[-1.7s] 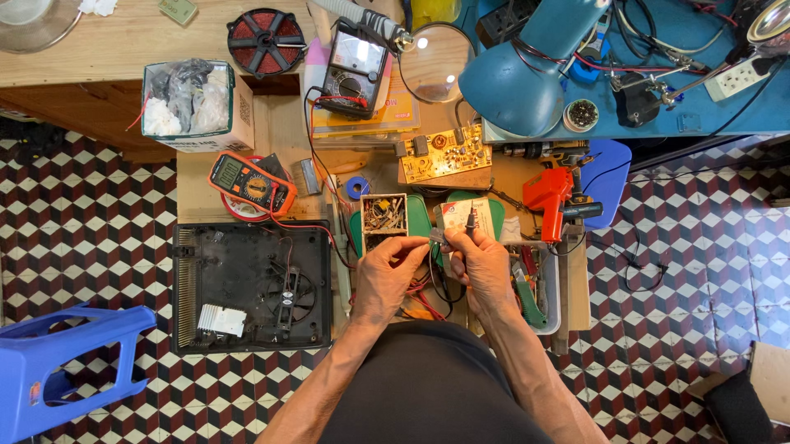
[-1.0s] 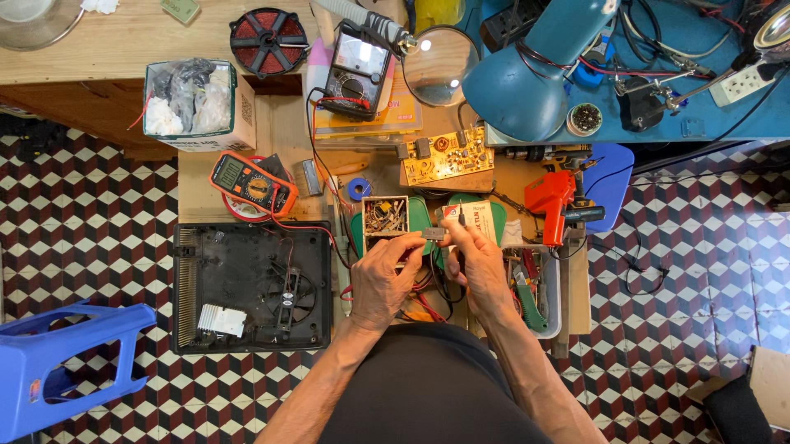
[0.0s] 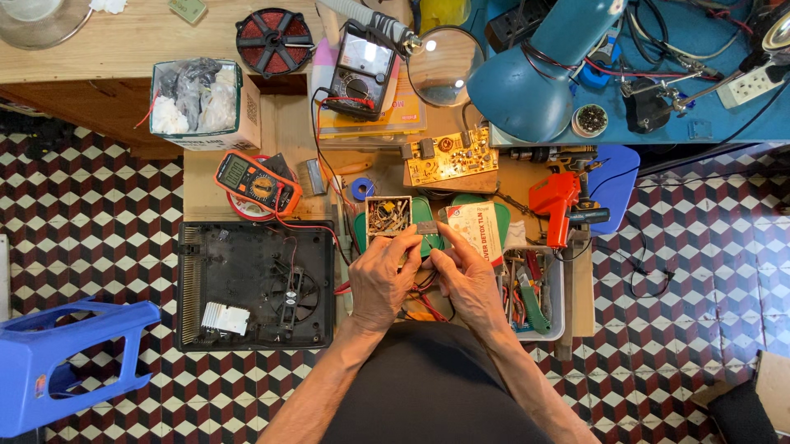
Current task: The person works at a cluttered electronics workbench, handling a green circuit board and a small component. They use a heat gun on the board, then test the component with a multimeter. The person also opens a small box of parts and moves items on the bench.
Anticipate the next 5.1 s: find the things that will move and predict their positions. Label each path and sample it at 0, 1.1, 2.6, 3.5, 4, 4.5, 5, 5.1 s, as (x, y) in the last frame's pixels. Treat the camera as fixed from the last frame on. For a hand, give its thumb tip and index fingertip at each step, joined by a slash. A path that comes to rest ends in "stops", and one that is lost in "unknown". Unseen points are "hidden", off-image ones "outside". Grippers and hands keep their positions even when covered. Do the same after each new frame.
red multimeter probe: (343, 289) (346, 283) (343, 286) (344, 269) (398, 253) hidden hidden hidden
left hand: (417, 247)/(414, 234) (420, 244)/(416, 232) (414, 240)/(410, 231) (425, 250)/(424, 240) (426, 244)/(423, 237) (416, 236)/(415, 234) (414, 234)/(413, 222) (408, 230)/(410, 222)
right hand: (435, 254)/(438, 224) (436, 249)/(438, 222) (435, 243)/(435, 218) (453, 233)/(456, 245) (451, 234)/(449, 237) stops

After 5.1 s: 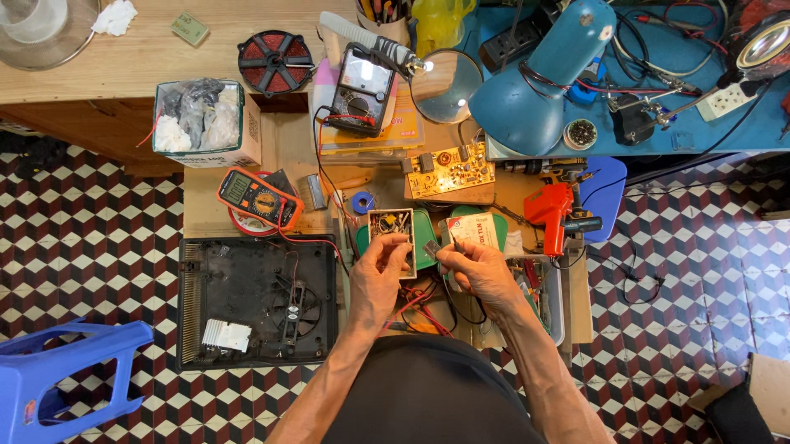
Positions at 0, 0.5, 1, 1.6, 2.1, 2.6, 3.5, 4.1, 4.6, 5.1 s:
small grey electronic component: (432, 249) (416, 239) (401, 238) (410, 226) (417, 234) (434, 244) (462, 240) (439, 246) (437, 246) (432, 246)
red multimeter probe: hidden (395, 287) (395, 262) (451, 224) (450, 222) (466, 216) (496, 223) (471, 224) (468, 226) (462, 228)
black multimeter probe: (456, 243) (456, 233) (421, 319) hidden hidden (433, 291) (437, 300) (412, 325) hidden hidden
left hand: (406, 249)/(407, 241) (402, 236)/(412, 243) (386, 228)/(396, 243) (397, 233)/(402, 228) (410, 240)/(409, 231) (417, 252)/(418, 239) (431, 275)/(439, 262) (430, 262)/(430, 252) (428, 260)/(427, 252) (425, 259)/(420, 256)
right hand: (443, 253)/(442, 259) (450, 242)/(442, 239) (405, 283)/(395, 292) (418, 262)/(414, 248) (414, 261)/(419, 248) (447, 237)/(442, 241) (477, 234)/(472, 238) (455, 236)/(449, 240) (452, 237)/(446, 242) (448, 238)/(440, 241)

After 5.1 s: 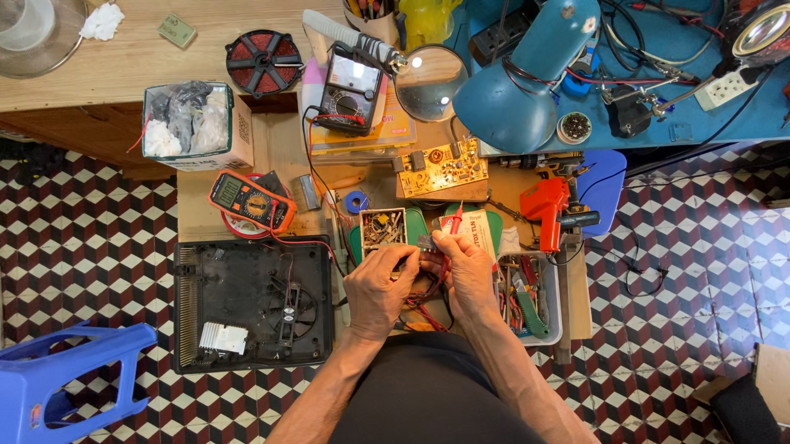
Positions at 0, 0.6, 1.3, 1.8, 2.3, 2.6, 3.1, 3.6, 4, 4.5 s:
small grey electronic component: (426, 243) (400, 230) (404, 233) (407, 237) (408, 239) (409, 232) (408, 235) stops
red multimeter probe: (456, 223) (440, 229) hidden hidden hidden hidden hidden hidden hidden (438, 286)
left hand: (417, 256)/(412, 253) (393, 247)/(385, 245) (396, 248)/(390, 248) (399, 251)/(394, 252) (401, 253)/(395, 252) (403, 252)/(394, 253) (403, 251)/(396, 254) (400, 253)/(396, 253) (393, 247)/(389, 250) (396, 250)/(390, 250)
right hand: (441, 234)/(434, 237) (451, 250)/(444, 222) (419, 258)/(418, 232) (416, 261)/(420, 234) (419, 261)/(420, 234) (420, 256)/(420, 231) (422, 255)/(421, 232) (418, 256)/(419, 232) (420, 259)/(415, 239) (428, 254)/(413, 243)

